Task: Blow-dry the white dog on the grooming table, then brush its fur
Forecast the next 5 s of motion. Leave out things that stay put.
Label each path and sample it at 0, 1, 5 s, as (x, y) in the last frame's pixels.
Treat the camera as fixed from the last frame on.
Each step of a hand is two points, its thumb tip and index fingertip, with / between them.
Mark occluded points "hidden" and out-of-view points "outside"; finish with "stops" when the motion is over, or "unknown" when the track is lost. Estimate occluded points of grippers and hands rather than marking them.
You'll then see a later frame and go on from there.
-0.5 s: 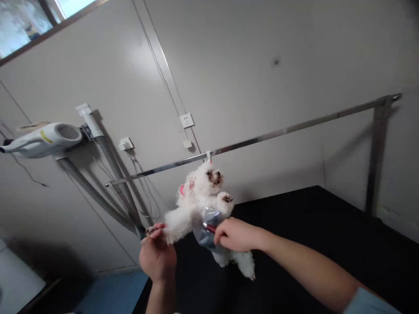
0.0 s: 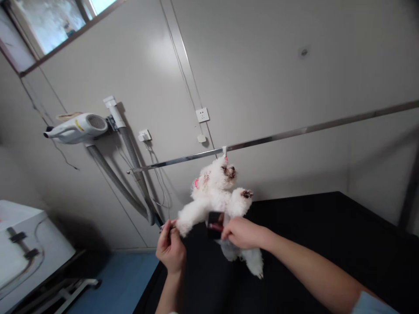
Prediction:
red-handled slicker brush: (217, 226) (210, 218) (230, 266)
left hand: (174, 227)/(169, 221) (176, 237)/(173, 234) (187, 220)/(180, 219)
right hand: (228, 239)/(216, 246) (224, 222)/(216, 231) (237, 275)/(229, 277)

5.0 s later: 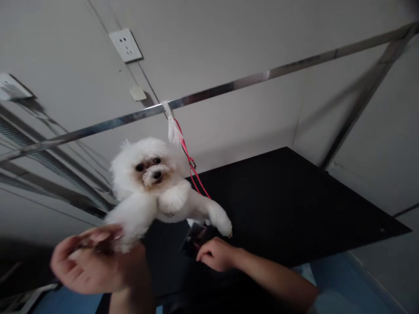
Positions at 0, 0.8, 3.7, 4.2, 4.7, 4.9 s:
red-handled slicker brush: (195, 240) (184, 217) (153, 221) (179, 191) (154, 220) (151, 236)
small fluffy white dog: (164, 194) (183, 190) hidden (178, 176) (181, 178) (182, 179)
left hand: (90, 238)/(81, 237) (143, 240)/(147, 237) unknown
right hand: (202, 246)/(194, 251) (198, 230)/(189, 238) (182, 198)/(177, 198) (184, 197)/(183, 198) (175, 209)/(175, 210) (176, 210)/(177, 211)

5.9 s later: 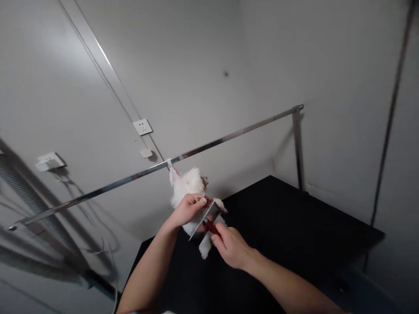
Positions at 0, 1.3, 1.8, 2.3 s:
red-handled slicker brush: (206, 223) (204, 225) (208, 229) (212, 233)
small fluffy white dog: (195, 209) (210, 208) (212, 210) (215, 214)
left hand: (209, 200)/(213, 204) (199, 161)/(202, 168) (190, 162)/(195, 170) (180, 176)/(186, 185)
right hand: (212, 232)/(212, 235) (205, 223)/(205, 230) unknown

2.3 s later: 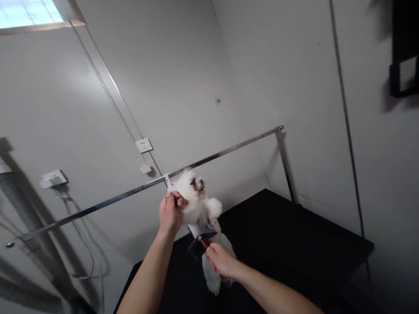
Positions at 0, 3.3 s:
red-handled slicker brush: (203, 242) (216, 245)
small fluffy white dog: (203, 220) (204, 254)
left hand: (173, 187)/(179, 195) outside
right hand: (206, 237)/(203, 247) (220, 249)/(225, 255)

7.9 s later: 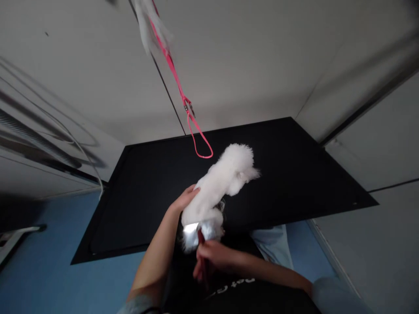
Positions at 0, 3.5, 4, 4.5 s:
red-handled slicker brush: (200, 234) (233, 213) (241, 239) (237, 257)
small fluffy white dog: (213, 188) (231, 180) hidden hidden
left hand: (201, 186)/(204, 186) (226, 188)/(229, 190) unknown
right hand: (198, 230)/(200, 241) (226, 231)/(226, 237) (239, 244)/(237, 250) (235, 263)/(237, 273)

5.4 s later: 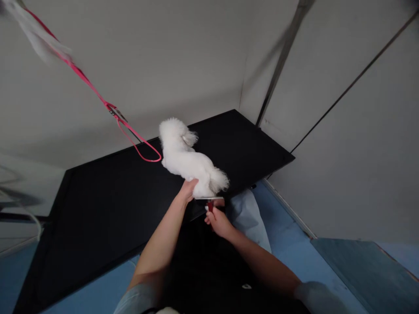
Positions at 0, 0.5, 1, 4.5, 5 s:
red-handled slicker brush: (210, 203) (209, 216) (209, 193) (201, 222) hidden
small fluffy white dog: (189, 163) (186, 161) hidden (187, 159) (183, 156)
right hand: (206, 221)/(206, 225) (210, 218)/(210, 226) (205, 210)/(204, 216) (197, 225)/(204, 242) unknown

